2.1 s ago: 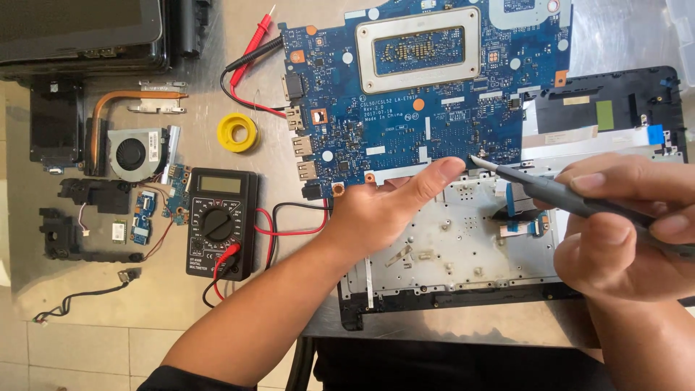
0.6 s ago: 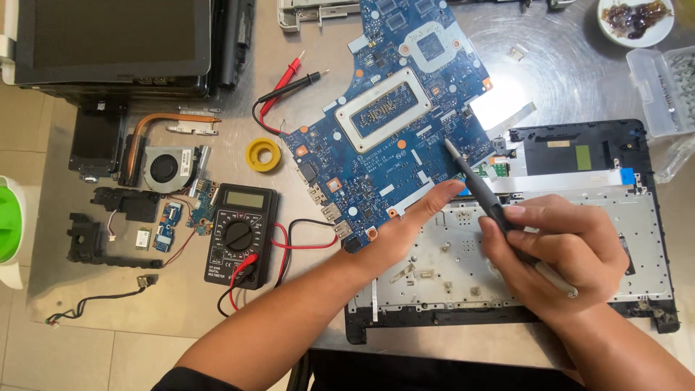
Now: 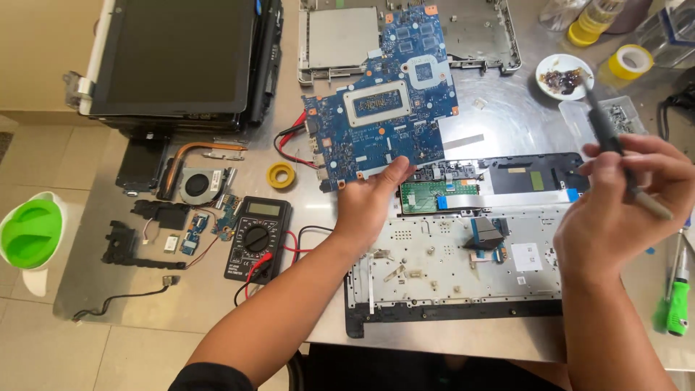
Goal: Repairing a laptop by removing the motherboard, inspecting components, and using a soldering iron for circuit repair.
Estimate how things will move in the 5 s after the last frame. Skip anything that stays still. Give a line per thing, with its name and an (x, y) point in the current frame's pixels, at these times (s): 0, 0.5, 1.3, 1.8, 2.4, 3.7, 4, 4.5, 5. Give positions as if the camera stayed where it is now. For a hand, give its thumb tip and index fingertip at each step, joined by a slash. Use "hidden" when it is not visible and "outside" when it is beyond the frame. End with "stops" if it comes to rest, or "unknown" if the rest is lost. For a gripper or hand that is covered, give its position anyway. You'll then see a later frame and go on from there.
blue laptop motherboard: (386, 112) (426, 117) (470, 141) outside outside (600, 206) (571, 213) (544, 208) (519, 219)
grey pen-shaped precision tool: (614, 147) outside outside outside outside hidden hidden hidden hidden
left hand: (403, 162)/(408, 173) (412, 168)/(385, 192) (436, 190)/(438, 167) (512, 347)/(545, 331) outside (375, 275)/(365, 290) (369, 273)/(365, 276) (372, 286)/(352, 249) (371, 284)/(365, 248)
right hand: (609, 157)/(637, 168) outside (682, 246)/(694, 220) outside outside (686, 289)/(685, 280) (658, 254)/(653, 255) (607, 224)/(604, 219) (594, 232)/(593, 260)

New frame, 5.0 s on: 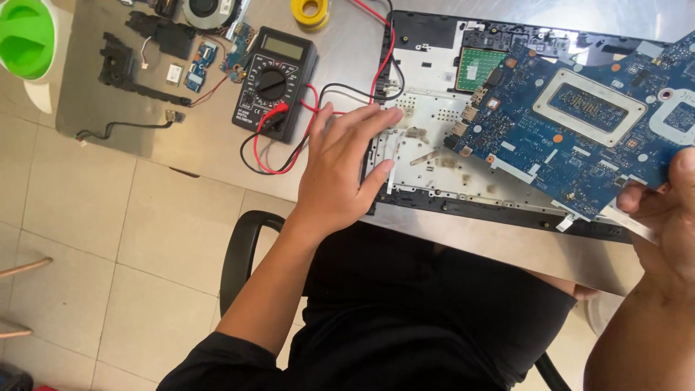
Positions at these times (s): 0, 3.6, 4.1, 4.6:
blue laptop motherboard: (586, 128) hidden hidden (543, 142)
red and black multimeter leads: (389, 46) outside outside outside
left hand: (391, 161)/(394, 117) (364, 74)/(344, 69) (335, 27)/(348, 2) (342, 50)/(359, 30)

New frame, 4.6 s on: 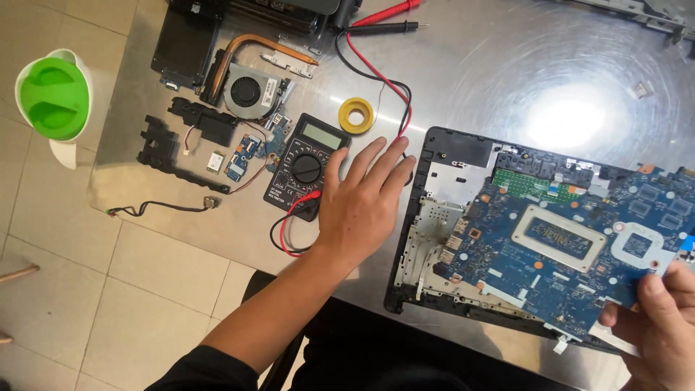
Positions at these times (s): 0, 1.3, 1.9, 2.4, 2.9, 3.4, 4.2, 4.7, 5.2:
blue laptop motherboard: (565, 250) hidden (671, 238) (645, 219) (568, 214) (574, 182) (660, 203) (590, 238) (577, 216)
left hand: (393, 175)/(413, 160) (427, 277)/(442, 229) (419, 282)/(439, 224) (413, 282)/(432, 232) (435, 265)/(417, 184) (422, 228)/(425, 173) (486, 159)/(496, 129) (515, 154)/(538, 115) (489, 160)/(499, 90)

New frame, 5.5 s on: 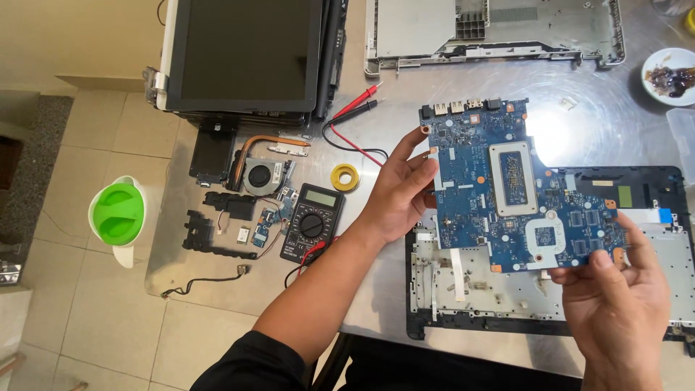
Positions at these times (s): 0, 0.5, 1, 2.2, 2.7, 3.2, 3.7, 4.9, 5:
blue laptop motherboard: (513, 195) (503, 136) (522, 148) (530, 107) (519, 118) (526, 128) (527, 130) (656, 263) (667, 267)
left hand: (433, 163)/(433, 128) (425, 159)/(413, 130) (405, 144)/(410, 156) (444, 186)/(431, 130) (459, 194)/(441, 130) (463, 197)/(447, 135) (461, 194)/(445, 136) (367, 173)/(330, 113) (398, 217)/(388, 171)
right hand: (596, 251)/(613, 213) (608, 151)/(626, 121) (624, 151)/(638, 134) (581, 165)/(583, 142) (572, 167)/(583, 145) (573, 165)/(588, 146) (564, 168)/(587, 152) outside outside

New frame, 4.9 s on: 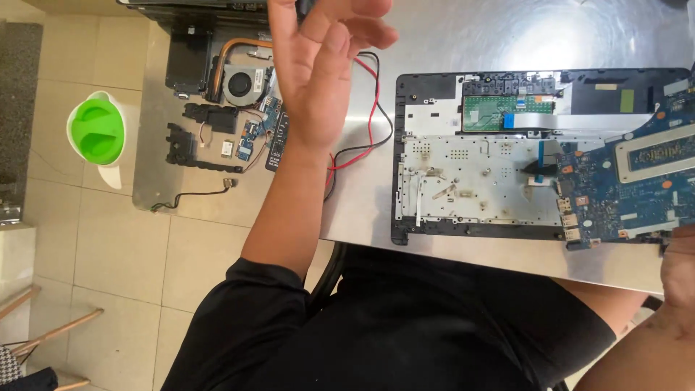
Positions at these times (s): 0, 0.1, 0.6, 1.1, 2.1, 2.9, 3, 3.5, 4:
blue laptop motherboard: (643, 176) (653, 180) (675, 160) (612, 132) (494, 132) (682, 81) outside (602, 108) (535, 49)
left hand: (334, 33)/outside (365, 78)/(355, 23) (413, 215)/(405, 167) (412, 203)/(409, 165) (392, 183)/(368, 136) (399, 180)/(398, 151) (404, 180)/(403, 153) (396, 155)/(393, 118) (420, 130)/(413, 85)
right hand: outside outside outside outside (568, 86)/(559, 86) outside outside (642, 187)/(675, 160) (580, 127)/(634, 69)

